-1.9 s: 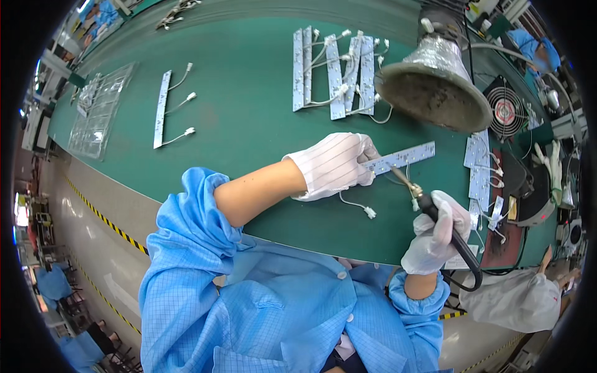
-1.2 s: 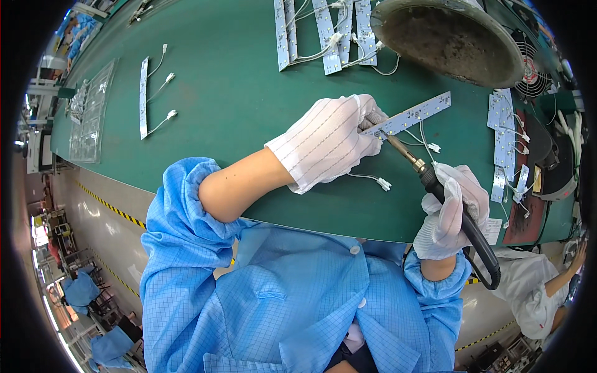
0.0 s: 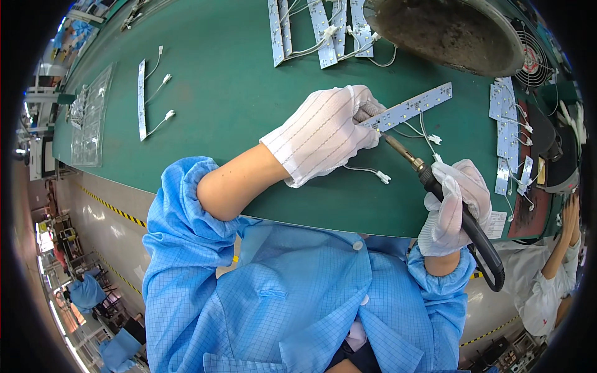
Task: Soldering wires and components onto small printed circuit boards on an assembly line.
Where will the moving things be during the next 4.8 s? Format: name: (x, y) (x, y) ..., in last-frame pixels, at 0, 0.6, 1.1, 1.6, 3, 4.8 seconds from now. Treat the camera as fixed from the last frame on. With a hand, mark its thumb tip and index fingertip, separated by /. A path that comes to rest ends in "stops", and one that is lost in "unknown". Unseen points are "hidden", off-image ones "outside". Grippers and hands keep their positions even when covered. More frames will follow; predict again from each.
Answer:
black-handled soldering iron: (430, 181) (429, 181) (449, 178) (446, 180) (435, 182) (443, 178)
LED circuit strip with three wires: (368, 126) (368, 126) (370, 154) (363, 139) (365, 133) (338, 170)
left hand: (374, 135)/(367, 119) (376, 135)/(369, 121) (356, 163)/(332, 132) (376, 144)/(371, 126) (378, 141)/(368, 120) (382, 144)/(372, 130)
right hand: (450, 185)/(449, 169) (451, 185)/(448, 169) (459, 185)/(471, 171) (461, 190)/(465, 173) (456, 192)/(455, 172) (458, 192)/(456, 173)

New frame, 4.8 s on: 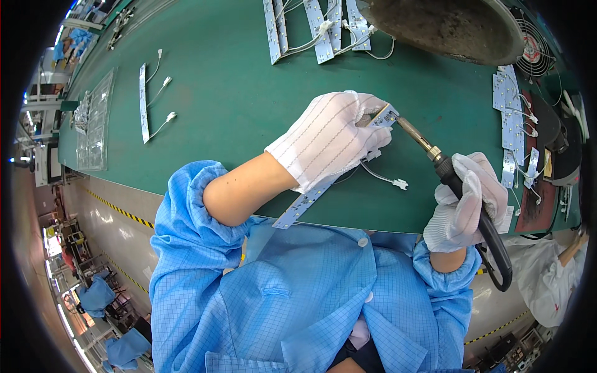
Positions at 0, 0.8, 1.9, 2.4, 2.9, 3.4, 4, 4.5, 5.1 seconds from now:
black-handled soldering iron: (447, 172) (446, 172) (457, 159) (452, 153) (451, 153) (466, 156) (430, 169) stops
LED circuit strip with three wires: (340, 166) (338, 164) (127, 109) (136, 109) stops
LED circuit strip with three wires: (271, 23) (271, 23) (271, 23) (271, 23) outside (322, 128) (364, 118) stops
left hand: (384, 138)/(373, 124) (384, 136)/(376, 116) (132, 104)/(127, 106) (266, 21)/(235, 17) outside (316, 156)/(316, 138) (375, 133)/(371, 123) (377, 133)/(372, 124) (373, 139)/(373, 123)
right hand: (463, 185)/(460, 166) (468, 185)/(463, 165) (476, 165)/(468, 148) (466, 153)/(459, 140) (467, 156)/(463, 142) (471, 159)/(483, 145) (447, 177)/(443, 163) (447, 177)/(446, 157) (444, 185)/(442, 164)

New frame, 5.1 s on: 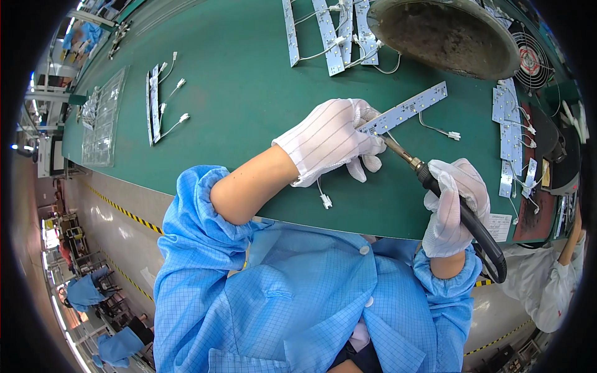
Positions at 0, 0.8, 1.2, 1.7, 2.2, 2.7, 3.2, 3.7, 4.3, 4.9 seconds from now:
black-handled soldering iron: (427, 177) (447, 174) (447, 178) (441, 177) (447, 178) (441, 178) (456, 175) (450, 178) stops
LED circuit strip with three wires: (368, 130) (354, 148) (369, 140) (371, 141) (370, 137) (369, 136) (344, 165) (345, 173) stops
left hand: (378, 148)/(378, 133) (348, 165)/(330, 124) (387, 146)/(377, 132) (391, 147)/(379, 130) (388, 142)/(376, 125) (386, 139)/(375, 126) (388, 145)/(359, 106) (393, 145)/(389, 133) (390, 147)/(384, 131) (389, 140)/(379, 137)
right hand: (443, 191)/(441, 172) (464, 184)/(461, 170) (463, 187)/(463, 169) (463, 193)/(456, 170) (463, 190)/(462, 174) (465, 186)/(457, 170) (473, 185)/(467, 170) (463, 189)/(468, 171) (471, 192)/(463, 173) (468, 191)/(465, 172)

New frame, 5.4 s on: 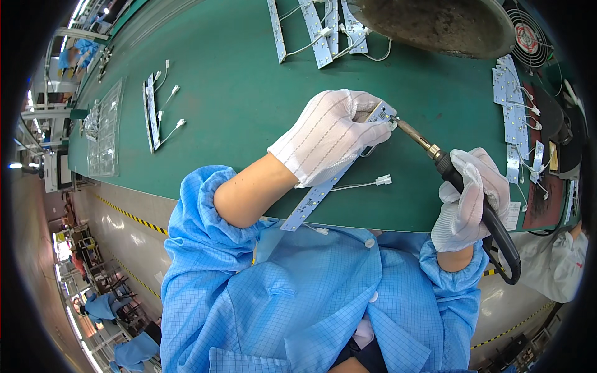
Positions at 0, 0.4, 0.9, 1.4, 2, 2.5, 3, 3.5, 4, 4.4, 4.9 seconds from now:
black-handled soldering iron: (447, 167) (460, 166) (461, 159) (459, 154) (456, 148) (472, 149) (449, 158) (434, 167) (431, 166) (433, 171) (426, 171)
LED circuit strip with three wires: (340, 165) (336, 161) (195, 106) (143, 115) stops
LED circuit strip with three wires: (277, 24) (277, 24) (277, 24) (277, 24) (270, 6) (225, 50) (367, 118) (370, 121) stops
left hand: (386, 135)/(377, 118) (377, 133)/(361, 103) (197, 119)/(194, 92) (139, 93)/(140, 95) (290, 23)/(266, 23) (225, 108)/(252, 91) (373, 133)/(367, 109) (376, 137)/(371, 117) (376, 136)/(370, 117) (376, 136)/(373, 109) (376, 134)/(370, 114)
right hand: (466, 179)/(459, 161) (473, 176)/(470, 157) (481, 168)/(475, 150) (469, 156)/(470, 141) (475, 149)/(463, 134) (483, 150)/(478, 134) (467, 165)/(465, 150) (456, 173)/(448, 157) (454, 174)/(448, 156) (458, 178)/(453, 162) (447, 178)/(443, 158)

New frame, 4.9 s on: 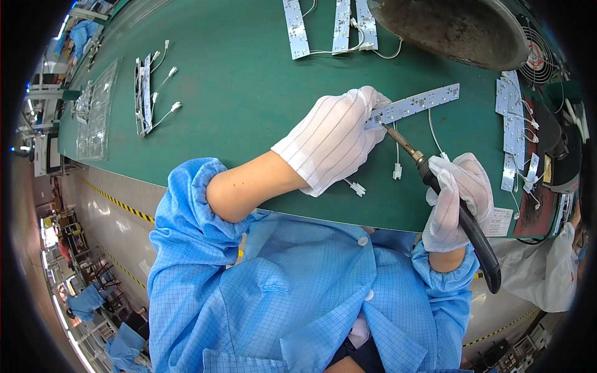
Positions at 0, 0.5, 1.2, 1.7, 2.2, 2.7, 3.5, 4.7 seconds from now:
black-handled soldering iron: (429, 173) (455, 168) (441, 172) (445, 174) (441, 172) (460, 170) (453, 169) (447, 169)
LED circuit strip with three wires: (378, 117) (363, 127) (373, 128) (371, 126) (371, 126) (353, 145) (341, 157) (340, 155)
left hand: (380, 133)/(374, 112) (379, 152)/(363, 103) (390, 135)/(378, 123) (390, 132)/(372, 117) (392, 136)/(371, 118) (374, 153)/(343, 120) (394, 130)/(383, 113) (395, 129)/(384, 110)
right hand: (449, 181)/(447, 162) (468, 179)/(472, 163) (464, 184)/(460, 164) (465, 184)/(464, 170) (464, 183)/(461, 166) (472, 182)/(477, 169) (458, 176)/(478, 167) (471, 186)/(465, 165)

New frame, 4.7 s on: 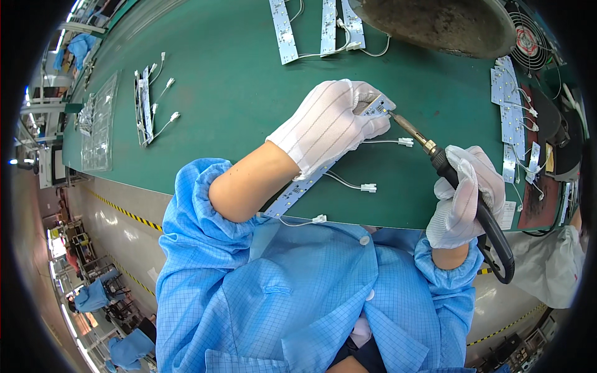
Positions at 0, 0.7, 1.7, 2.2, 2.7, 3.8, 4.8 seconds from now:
black-handled soldering iron: (441, 163) (465, 158) (459, 152) (454, 151) (453, 141) (444, 143) (444, 146)
LED circuit strip with three wires: (333, 155) (313, 154) (126, 121) stops
bunch of wired LED circuit strips: hidden outside outside outside outside (199, 52) (240, 27)
left hand: (386, 125)/(376, 108) (317, 163)/(310, 140) (122, 87)/(122, 90) outside outside (222, 54)/(231, 56) (232, 26)/(227, 47)
right hand: (468, 178)/(460, 158) (463, 164)/(479, 146) (464, 156)/(476, 141) (469, 151)/(462, 144) (468, 139)/(452, 132) (454, 147)/(456, 135) (455, 144)/(455, 137)

